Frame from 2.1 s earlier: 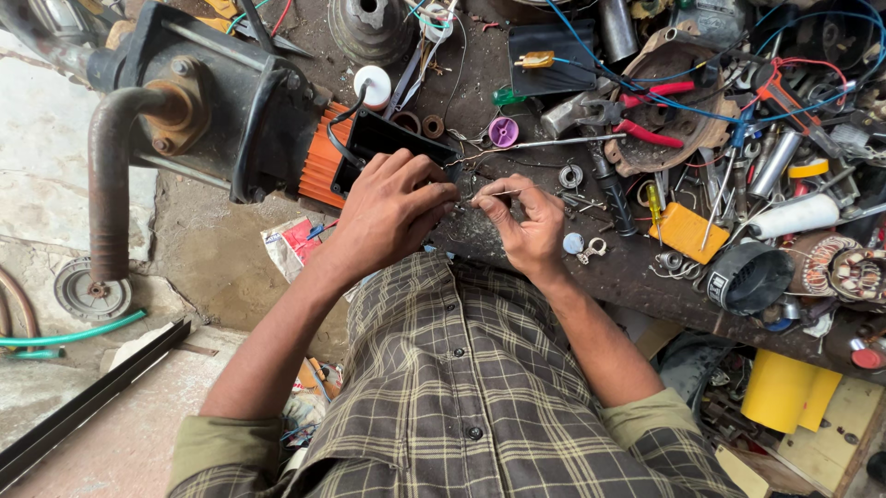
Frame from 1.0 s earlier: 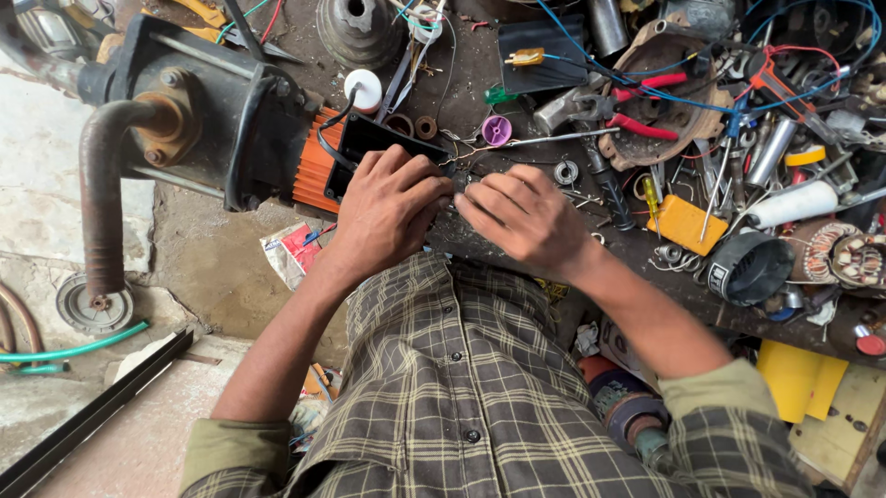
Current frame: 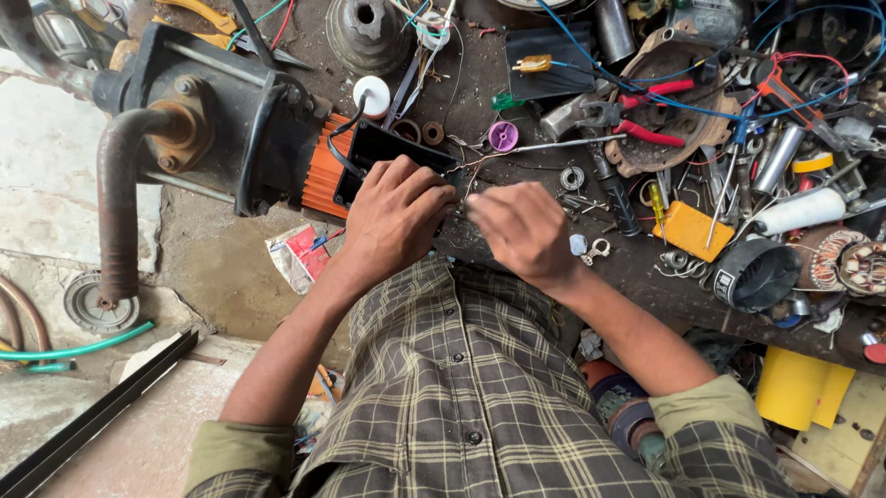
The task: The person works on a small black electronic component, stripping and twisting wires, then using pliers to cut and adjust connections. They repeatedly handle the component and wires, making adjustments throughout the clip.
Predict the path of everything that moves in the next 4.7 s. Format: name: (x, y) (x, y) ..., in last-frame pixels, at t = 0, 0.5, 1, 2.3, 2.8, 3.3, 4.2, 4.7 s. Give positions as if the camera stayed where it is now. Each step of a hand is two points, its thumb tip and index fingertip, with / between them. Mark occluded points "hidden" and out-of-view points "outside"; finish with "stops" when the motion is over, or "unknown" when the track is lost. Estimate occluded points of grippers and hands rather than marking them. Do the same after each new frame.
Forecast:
left hand: (453, 208)/(451, 193) (448, 209)/(453, 194) (447, 208)/(450, 191) (445, 218)/(454, 201) (435, 213)/(455, 193) (439, 212)/(446, 183) (437, 202)/(441, 191) (439, 203)/(441, 194)
right hand: (476, 206)/(476, 192) (470, 208)/(474, 201) (473, 207)/(472, 192) (474, 215)/(470, 203) (470, 215)/(466, 209) (469, 198)/(470, 191) (460, 201)/(464, 199) (467, 203)/(462, 190)

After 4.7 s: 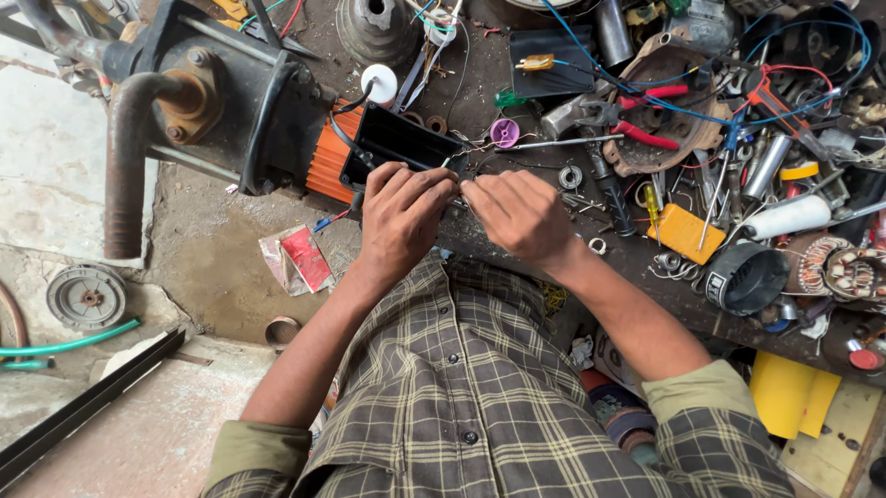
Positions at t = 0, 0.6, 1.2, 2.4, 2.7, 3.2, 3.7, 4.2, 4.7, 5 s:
thin copper wire lead: (461, 185) (464, 187) (465, 198) (468, 203) (466, 203) (463, 201) (470, 201) (469, 200) (468, 193) (474, 204)
right hand: (475, 196)/(472, 182) (473, 197)/(475, 183) (473, 211)/(467, 203) (470, 209)/(470, 201) (475, 211)/(474, 197) (468, 203)/(471, 193) (475, 205)/(471, 204) (481, 200)/(479, 200) (485, 198)/(481, 184) (482, 207)/(477, 207)

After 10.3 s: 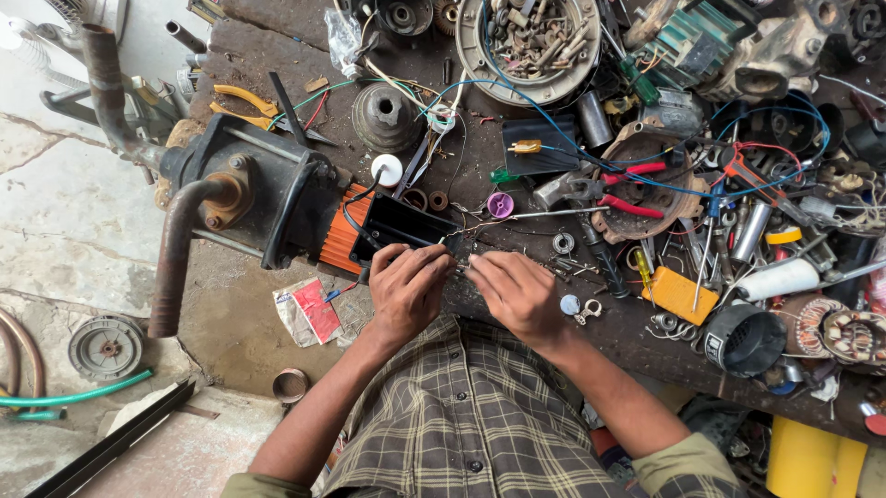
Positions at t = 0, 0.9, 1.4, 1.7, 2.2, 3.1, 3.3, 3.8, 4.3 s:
right hand: (471, 274)/(476, 257) (471, 277)/(468, 268) (464, 270)/(463, 266) (468, 271)/(473, 258) (467, 277)/(467, 271) (467, 272)/(474, 255) (469, 272)/(472, 265) (467, 277)/(472, 263) (470, 266)/(463, 270)

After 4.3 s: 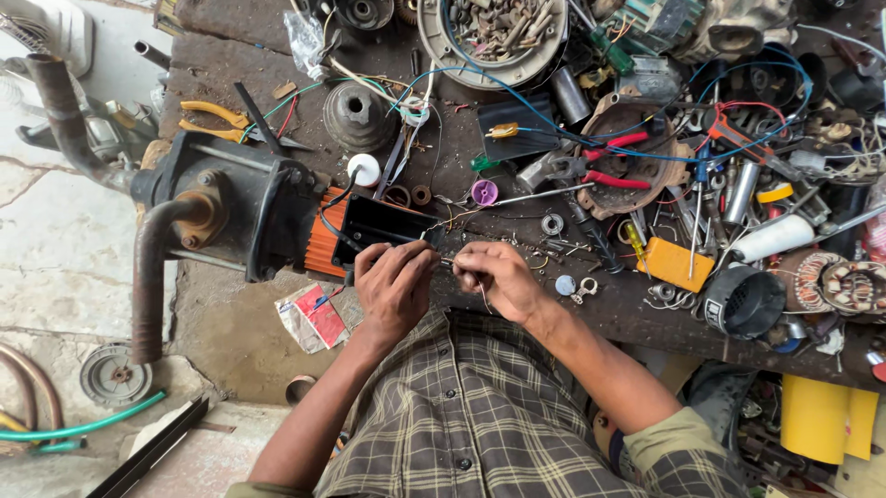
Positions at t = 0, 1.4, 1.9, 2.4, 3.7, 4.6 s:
red-handled pliers: (591, 165) (597, 171) (670, 253) (492, 327) (473, 283) (522, 240)
thin copper wire lead: (447, 260) (464, 242) (462, 256) (462, 251) (454, 259) (432, 266)
left hand: (433, 259)/(433, 256) (446, 251)/(447, 241) (452, 266)/(452, 256) (448, 254)/(444, 247) (450, 270)/(453, 261) (408, 292)/(408, 276)
right hand: (461, 259)/(455, 264) (609, 197)/(615, 181) (639, 277)/(653, 259) (486, 354)/(497, 346) (461, 312)/(484, 319) (520, 264)/(539, 256)

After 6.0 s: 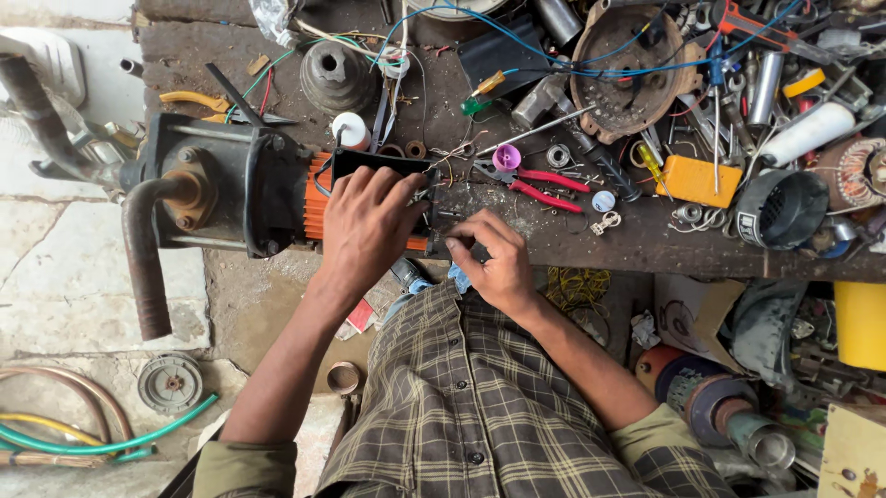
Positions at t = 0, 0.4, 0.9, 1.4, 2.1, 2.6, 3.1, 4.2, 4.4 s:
red-handled pliers: (526, 184) (526, 184) (526, 184) (526, 184) (556, 190) (490, 208) (467, 207) (460, 221) (461, 215)
thin copper wire lead: (424, 202) (429, 198) (445, 200) (450, 203) (437, 186) (433, 191) (426, 198) (433, 209) (435, 206)
left hand: (422, 208)/(421, 178) (400, 199)/(401, 178) (437, 217)/(435, 203) (439, 221)/(440, 209) (424, 200)/(424, 192) (418, 182)/(421, 180) (431, 202)/(431, 191) (444, 220)/(426, 218) (443, 214)/(430, 217)
right hand: (450, 240)/(453, 234) (454, 239)/(455, 236) (450, 214)/(455, 203) (508, 198)/(509, 196) (558, 194)/(557, 194) (502, 241)/(519, 230) (480, 237)/(500, 222) (468, 247)/(486, 239) (465, 247)/(484, 237)

